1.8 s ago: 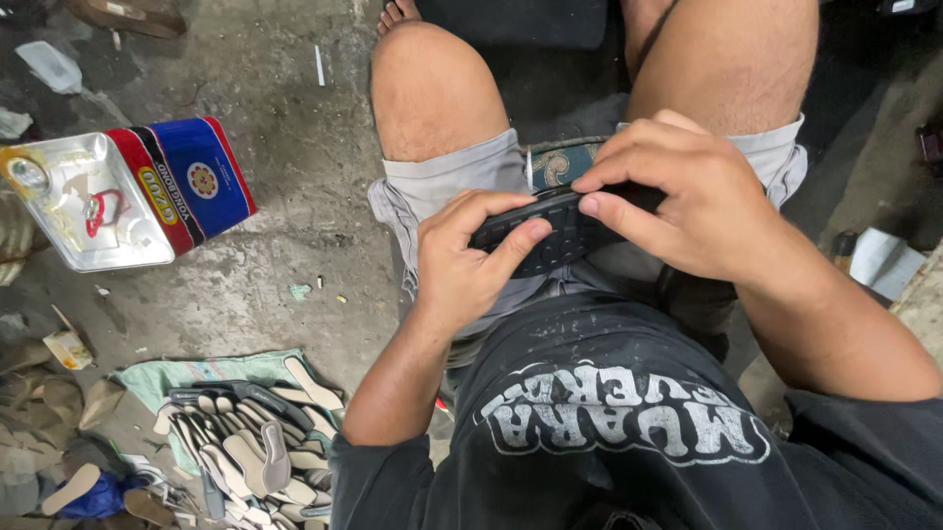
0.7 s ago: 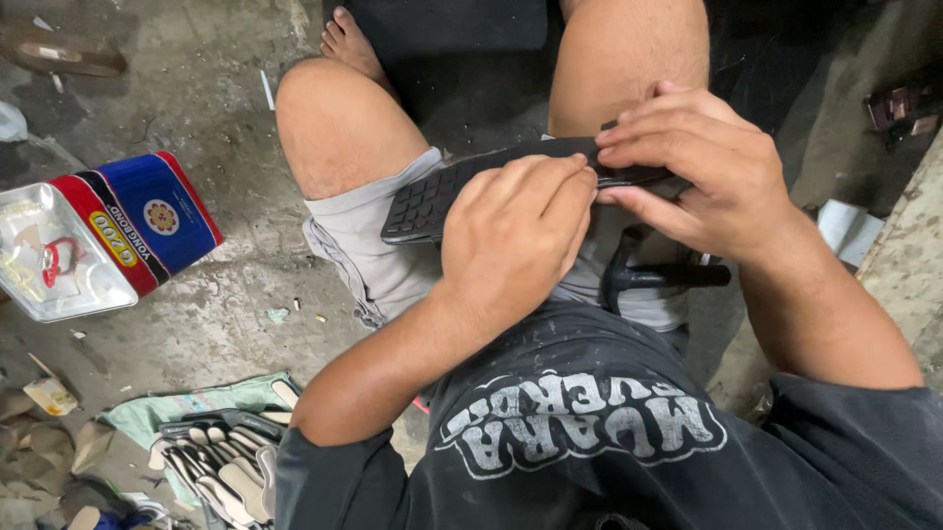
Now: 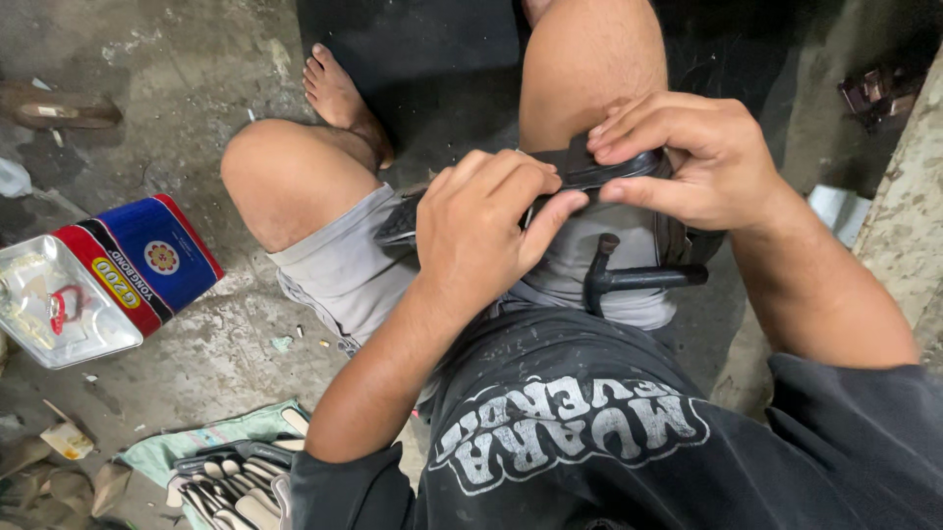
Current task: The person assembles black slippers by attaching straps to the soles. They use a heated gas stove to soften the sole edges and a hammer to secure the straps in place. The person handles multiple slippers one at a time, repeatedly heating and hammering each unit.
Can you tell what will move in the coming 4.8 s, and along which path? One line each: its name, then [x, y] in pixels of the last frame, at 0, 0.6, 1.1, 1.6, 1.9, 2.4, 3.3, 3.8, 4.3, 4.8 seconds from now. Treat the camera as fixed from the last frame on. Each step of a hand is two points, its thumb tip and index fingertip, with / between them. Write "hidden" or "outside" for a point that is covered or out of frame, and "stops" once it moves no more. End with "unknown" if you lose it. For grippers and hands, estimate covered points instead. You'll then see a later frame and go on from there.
black sandal with gold ornament: [553, 174] [564, 175] [753, 321] [689, 314] [556, 299] [512, 260] [518, 240] [500, 204] [471, 133] [453, 186]
left hand: [576, 197]/[549, 189] [574, 199]/[541, 181] [691, 324]/[711, 263] [631, 414]/[595, 355] [543, 363]/[467, 336] [530, 313]/[469, 284] [496, 333]/[473, 278] [460, 221]/[459, 172] [460, 224]/[422, 150] [445, 190]/[445, 181]
right hand: [603, 195]/[605, 152] [640, 185]/[626, 148] [877, 430]/[891, 345] [680, 433]/[670, 378] [593, 313]/[580, 243] [532, 287]/[535, 265] [536, 295]/[548, 268] [534, 181]/[525, 151] [576, 223]/[534, 131] [523, 204]/[522, 185]

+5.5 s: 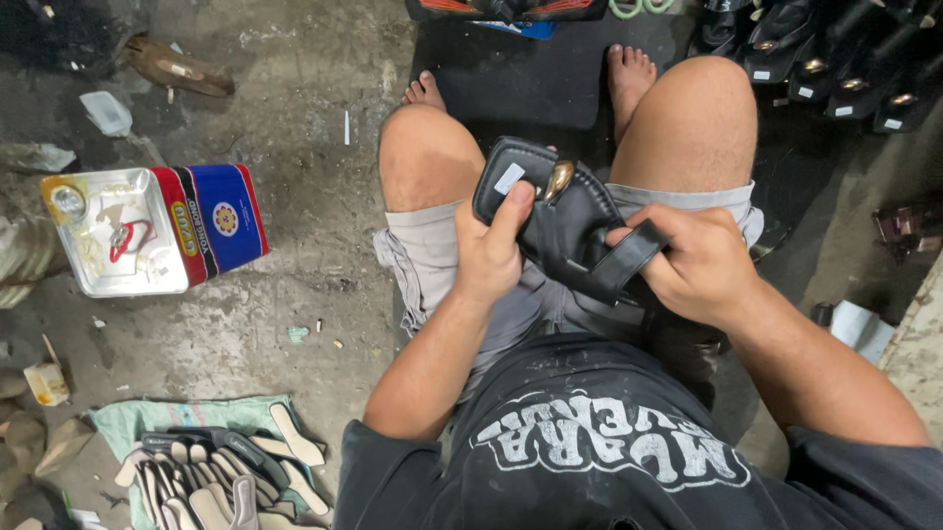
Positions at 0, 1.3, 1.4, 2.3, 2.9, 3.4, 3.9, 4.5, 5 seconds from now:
black sandal with gold ornament: [567, 221] [547, 86] outside [533, 151] [539, 305] [553, 300] [552, 291] [550, 294] [552, 315]
black-handled hammer: [690, 326] [690, 326] [690, 326] [717, 324] [736, 323] [649, 369] [643, 357] [640, 320] [644, 312]
left hand: [527, 186]/[546, 160] [455, 86]/[444, 41] [452, 50]/[424, 3] [516, 112]/[480, 38] [545, 341]/[491, 214] [562, 362]/[528, 233] [563, 365]/[535, 234] [559, 341]/[507, 208] [548, 307]/[525, 217]
right hand: [623, 238]/[623, 231] [679, 156]/[647, 138] [664, 62]/[634, 53] [626, 278]/[609, 212] [682, 319]/[680, 281] [605, 364]/[603, 353] [598, 358]/[587, 348] [599, 339]/[588, 331] [595, 323]/[591, 312]

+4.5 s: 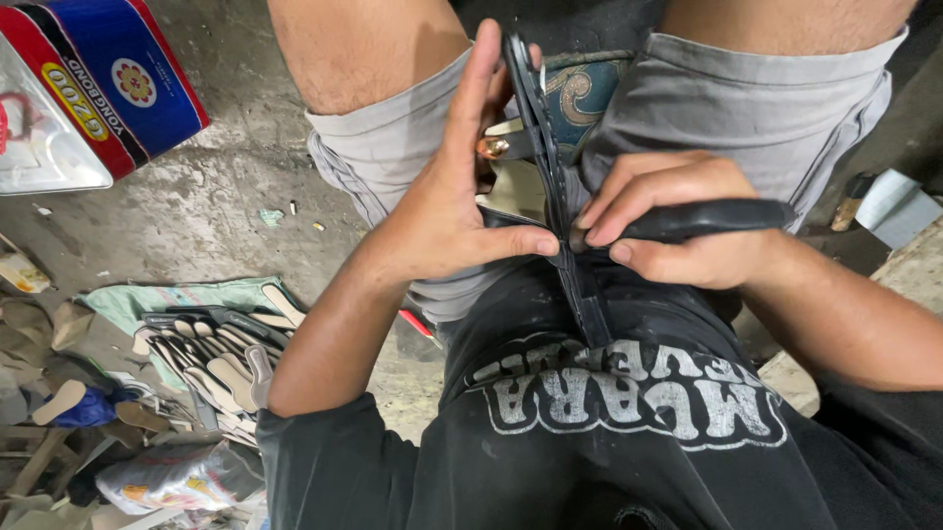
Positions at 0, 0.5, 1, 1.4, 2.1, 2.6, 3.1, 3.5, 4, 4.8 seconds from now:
black sandal with gold ornament: [548, 191] [551, 221] [547, 238] [541, 200] [570, 194] [567, 175] [573, 206] [584, 228] [587, 219] [581, 267]
black-handled hammer: [681, 222] [697, 222] [686, 210] [701, 172] [786, 232] [783, 202] [812, 269] [844, 267] [864, 343] [714, 301]
left hand: [561, 257]/[475, 52] [546, 211]/[506, 67] [545, 219]/[513, 81] [549, 183]/[488, 38] [586, 245]/[562, 138] [575, 194]/[559, 116] [584, 224]/[588, 171] [603, 255]/[594, 212] [616, 306]/[611, 88] [590, 313]/[616, 224]
right hand: [616, 249]/[602, 239] [616, 232]/[610, 218] [621, 218]/[610, 203] [627, 183]/[612, 164] [664, 254]/[649, 239] [658, 207]/[649, 192] [663, 246]/[664, 230] [698, 273]/[684, 257] [712, 302]/[709, 286] [643, 309]/[644, 304]

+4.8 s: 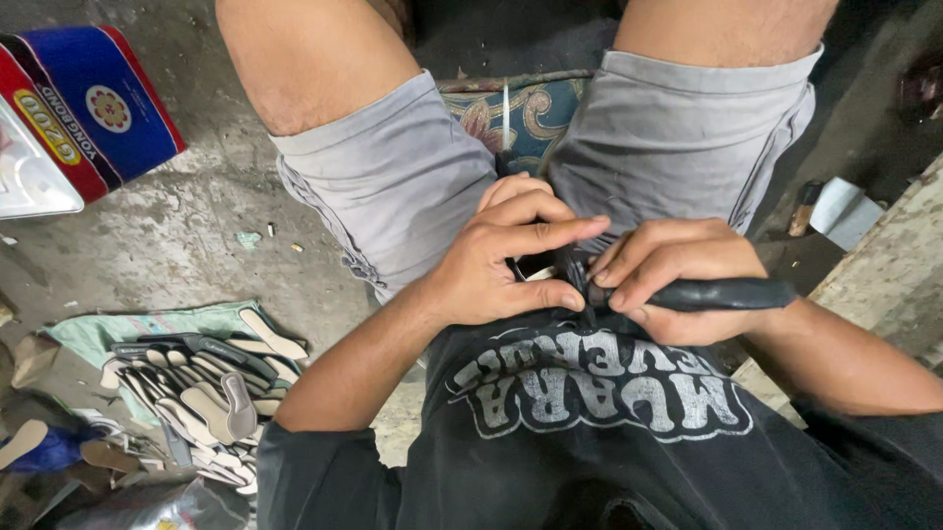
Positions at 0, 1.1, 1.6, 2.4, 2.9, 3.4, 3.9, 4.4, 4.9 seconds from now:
black sandal with gold ornament: [567, 268] [539, 210] [566, 173] [572, 176] [575, 200] [566, 207] [578, 186] [605, 197] [577, 139]
black-handled hammer: [693, 294] [704, 258] [698, 291] [727, 263] [735, 288] [716, 297] [732, 266] [769, 232] [767, 225]
left hand: [577, 312]/[600, 226] [581, 292]/[607, 241] [575, 221]/[470, 97] [586, 274]/[582, 160] [593, 299]/[563, 148] [588, 309]/[527, 98] [576, 270]/[532, 55] [594, 253]/[565, 97] [587, 167]/outside
right hand: [626, 309]/[628, 302] [636, 290]/[624, 282] [615, 263]/[642, 229] [650, 273]/[649, 259] [661, 301]/[660, 288] [648, 302]/[646, 296] [656, 275]/[654, 266] [672, 263]/[661, 252] [689, 208]/[681, 185]

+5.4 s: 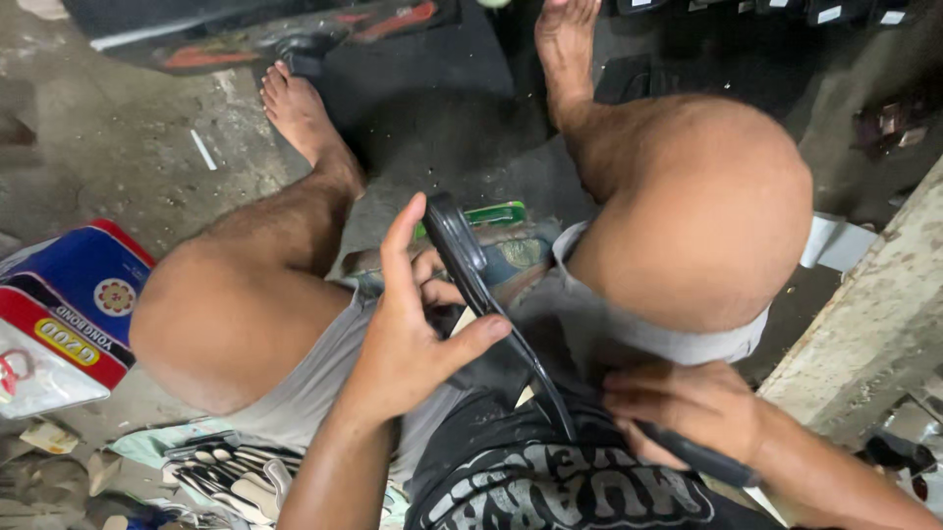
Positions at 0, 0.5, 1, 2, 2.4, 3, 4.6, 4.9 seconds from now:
black sandal with gold ornament: [498, 321] [502, 284] [491, 295] [467, 316] [445, 345] outside hidden hidden
black-handled hammer: [685, 446] [683, 461] [692, 450] hidden hidden [580, 419] stops
left hand: [501, 331]/[413, 202] [510, 313]/[420, 190] [498, 308]/[408, 188] [379, 331]/[379, 268] [397, 414]/[356, 319] [225, 320]/[133, 307] [252, 284]/[210, 266] [257, 282]/[218, 266]
right hand: [625, 408]/[617, 399] [630, 437]/[612, 412] [625, 412]/[612, 399] [627, 457]/[626, 437] outside/[496, 486] [748, 36]/[809, 13] outside outside

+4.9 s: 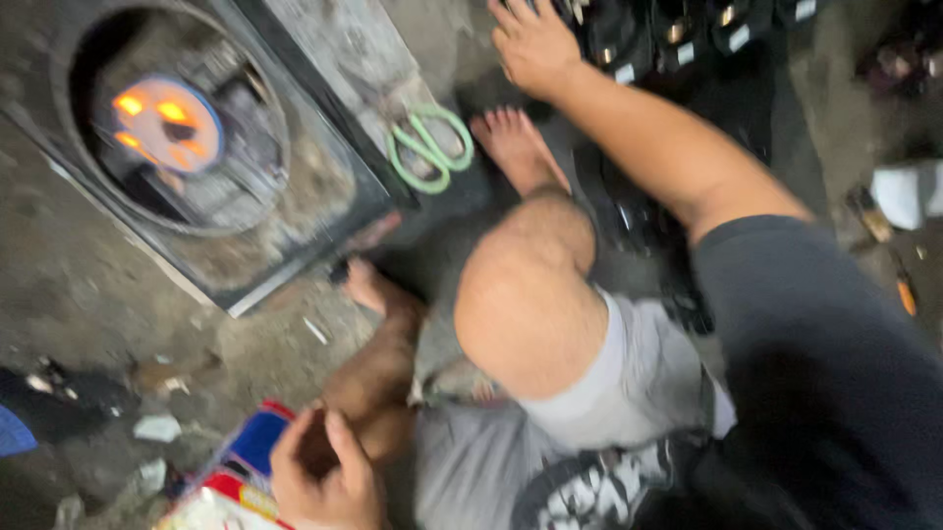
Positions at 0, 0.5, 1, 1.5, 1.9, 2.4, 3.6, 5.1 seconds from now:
black rubber sole: hidden [703, 268] [713, 256] [722, 292] [780, 366] [456, 319] [36, 227] [21, 283]
black rubber sole: hidden [708, 285] [719, 272] [735, 310] [792, 389] outside outside outside
left hand: [331, 410]/[308, 407] [294, 408]/[271, 405] [279, 419]/[255, 416] [273, 442]/[246, 440] [249, 525]/[212, 519] outside [26, 245]/outside [69, 362]/[44, 282]
right hand: [496, 55]/[501, 22] [694, 219]/[695, 220] [692, 266]/[673, 277] [676, 281]/[650, 291] [747, 330]/[731, 331] [579, 346]/[649, 324] [189, 174]/[80, 80] outside

